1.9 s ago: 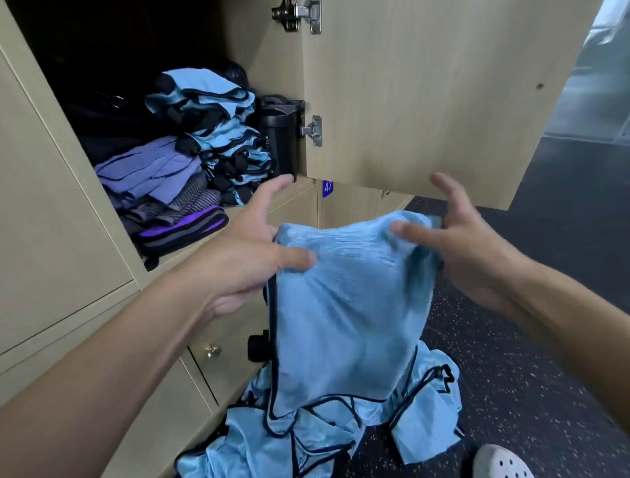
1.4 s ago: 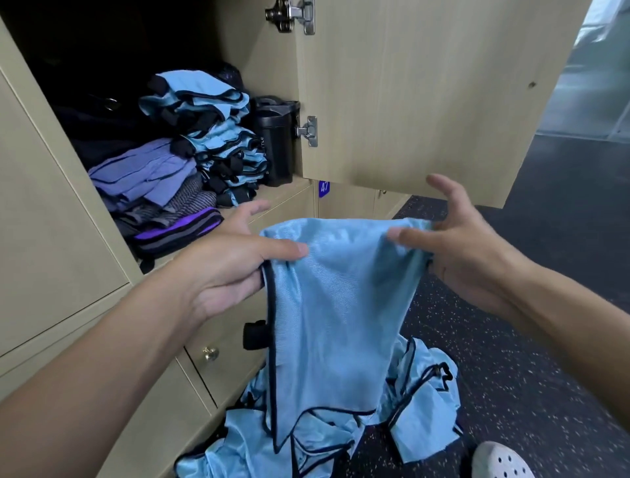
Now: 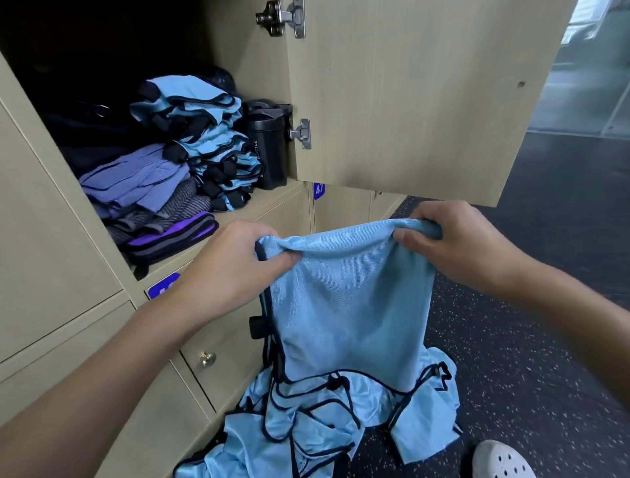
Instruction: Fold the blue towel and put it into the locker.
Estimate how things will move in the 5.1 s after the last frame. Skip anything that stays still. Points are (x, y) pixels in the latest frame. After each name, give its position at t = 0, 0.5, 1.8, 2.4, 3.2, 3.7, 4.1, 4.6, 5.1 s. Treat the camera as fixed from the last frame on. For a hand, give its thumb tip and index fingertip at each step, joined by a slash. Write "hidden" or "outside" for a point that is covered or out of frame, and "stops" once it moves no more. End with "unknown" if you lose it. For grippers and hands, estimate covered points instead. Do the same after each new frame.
light blue cloth with black trim: (349, 306) (345, 344) (318, 305) (342, 280) (318, 240) (244, 191) (211, 113) (174, 70) (174, 102)
left hand: (301, 250)/(282, 263) (338, 243)/(331, 263) (336, 259)/(324, 221) (348, 274)/(305, 179) (308, 271)/(289, 206) (233, 204)/(209, 180) (205, 106)/(173, 82) (164, 62)/(160, 55) (166, 99)/(150, 84)
right hand: (394, 231)/(416, 246) (345, 249)/(352, 275) (332, 292)/(328, 238) (356, 227)/(379, 179) (316, 237)/(301, 193) (252, 184)/(248, 154) (233, 102)/(225, 75) (183, 70)/(190, 61) (185, 101)/(186, 86)

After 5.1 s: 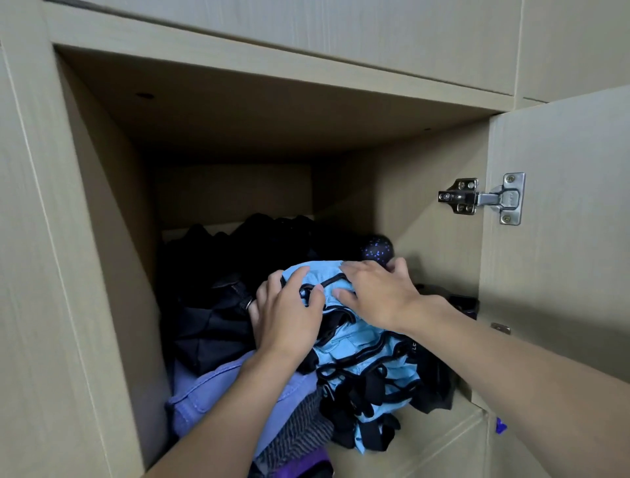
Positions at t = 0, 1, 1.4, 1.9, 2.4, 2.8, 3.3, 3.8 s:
light blue cloth with black trim: (323, 281) (325, 257) stops
left hand: (314, 282)/(303, 261) (325, 292)/(313, 269) outside outside outside outside outside outside
right hand: (334, 284)/(340, 261) (360, 299)/(367, 262) outside outside outside outside outside outside

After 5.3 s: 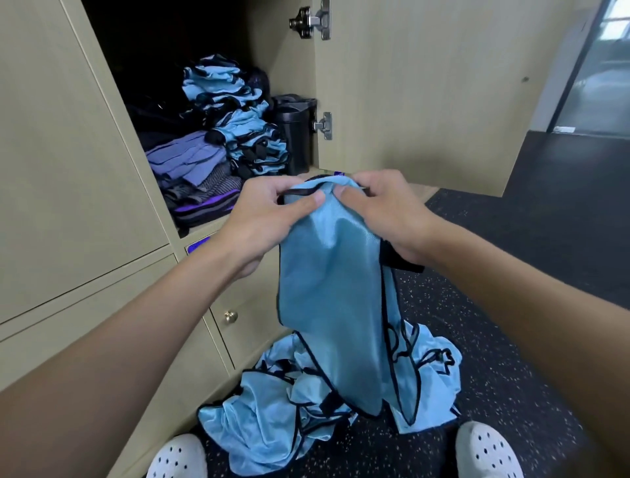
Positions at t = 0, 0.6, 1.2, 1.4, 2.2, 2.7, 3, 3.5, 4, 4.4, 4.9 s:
light blue cloth with black trim: (340, 291) (298, 306) (321, 305) (293, 292) (306, 297) (293, 326) (382, 338) (333, 312) (332, 310) (328, 311) (306, 290)
left hand: (323, 194)/(327, 187) (259, 201)/(260, 173) (289, 148)/(276, 176) (246, 143)/(229, 140) (214, 152)/(207, 171) (300, 238)/(283, 178) (347, 261)/(355, 250) (332, 204)/(341, 205) (326, 179)/(329, 178) (335, 189)/(332, 177) (264, 116)/(264, 131)
right hand: (335, 187)/(333, 205) (339, 226)/(334, 218) (325, 244)/(326, 236) (341, 233)/(344, 236) (341, 236)/(340, 231) (340, 248)/(344, 251) (333, 240)/(322, 227) (347, 197)/(345, 169) (342, 183)/(336, 189) (324, 197)/(321, 203) (316, 238)/(318, 233)

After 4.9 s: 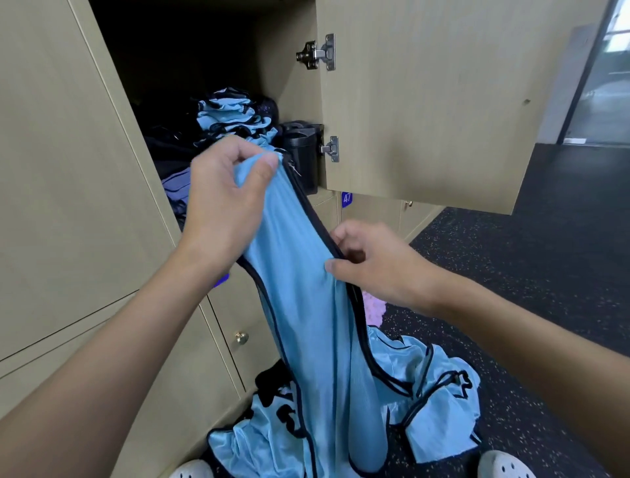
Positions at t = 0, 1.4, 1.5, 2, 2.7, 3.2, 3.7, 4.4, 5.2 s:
light blue cloth with black trim: (315, 315) (308, 313) (308, 310) (356, 344) (318, 300) (334, 342) (352, 305) (377, 289) (351, 293)
left hand: (272, 150)/(272, 165) (264, 196)/(232, 218) (260, 199)/(228, 220) (352, 275)/(351, 272) (300, 242)/(301, 244) (325, 226)/(325, 199) (323, 198)/(324, 199) (318, 189)/(302, 196) (276, 163)/(232, 128)
right hand: (324, 263)/(326, 259) (358, 233)/(371, 249) (352, 237)/(368, 246) (331, 257)/(338, 260) (399, 219)/(391, 224) (355, 237)/(359, 254) (352, 197)/(360, 221) (368, 168)/(379, 195) (351, 228)/(361, 158)

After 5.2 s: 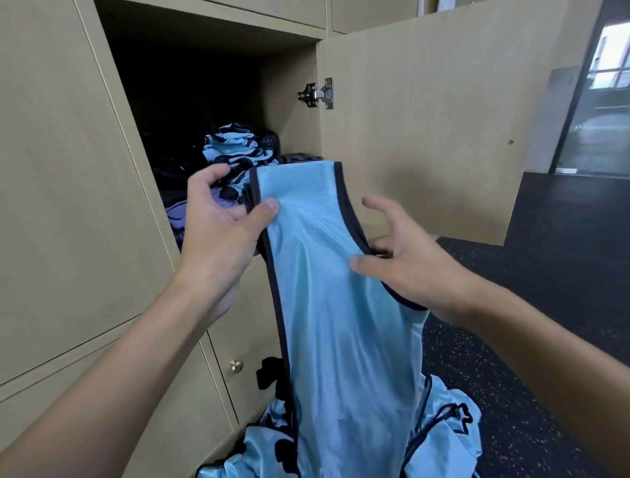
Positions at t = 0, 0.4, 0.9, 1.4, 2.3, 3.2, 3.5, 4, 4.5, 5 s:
light blue cloth with black trim: (345, 325) (356, 326) (345, 343) (348, 324) (357, 350) (371, 338) (338, 355) (356, 327) (342, 333) (338, 307)
left hand: (275, 201)/(235, 168) (302, 243)/(261, 193) (305, 246)/(303, 228) (317, 256)/(296, 215) (297, 253)/(249, 230) (322, 318)/(297, 236) (304, 276)/(266, 240) (289, 266)/(285, 240) (287, 290)/(293, 263) (273, 247)/(274, 243)
right hand: (346, 262)/(355, 196) (364, 230)/(380, 184) (345, 272)/(360, 204) (357, 229)/(396, 182) (363, 270)/(376, 195) (384, 246)/(400, 202) (379, 272)/(384, 219) (394, 242)/(394, 234) (388, 249)/(385, 235) (393, 219)/(398, 220)

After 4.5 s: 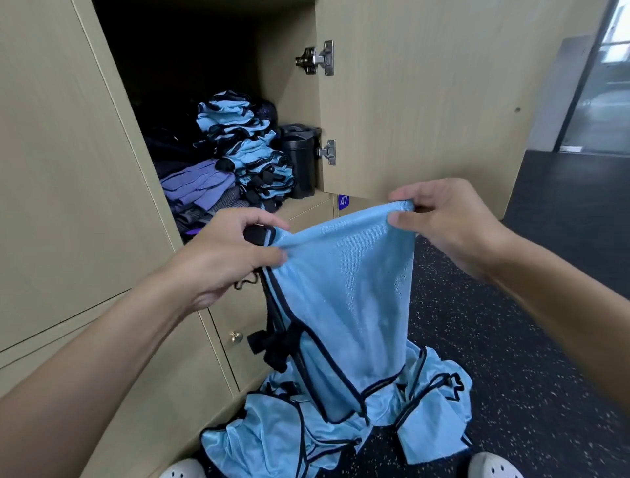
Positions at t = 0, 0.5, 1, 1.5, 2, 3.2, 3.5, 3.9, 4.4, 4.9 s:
light blue cloth with black trim: (340, 301) (335, 274) (361, 285) (336, 281) (370, 276) (375, 300) (348, 290) (320, 257) (329, 219) (265, 168)
left hand: (284, 258)/(291, 231) (271, 214)/(271, 210) (305, 237)/(283, 226) (283, 233)/(236, 212) (310, 270)/(311, 237) (355, 286)/(339, 304) (322, 264)/(333, 276) (316, 231)/(291, 217) (301, 189)/(274, 169) (255, 163)/(234, 149)
right hand: (387, 217)/(385, 203) (393, 185)/(398, 186) (374, 196)/(403, 165) (362, 236)/(372, 182) (385, 227)/(380, 204) (356, 251)/(367, 238) (367, 250)/(364, 239) (309, 276)/(305, 267) (332, 192)/(355, 161) (273, 149)/(276, 127)

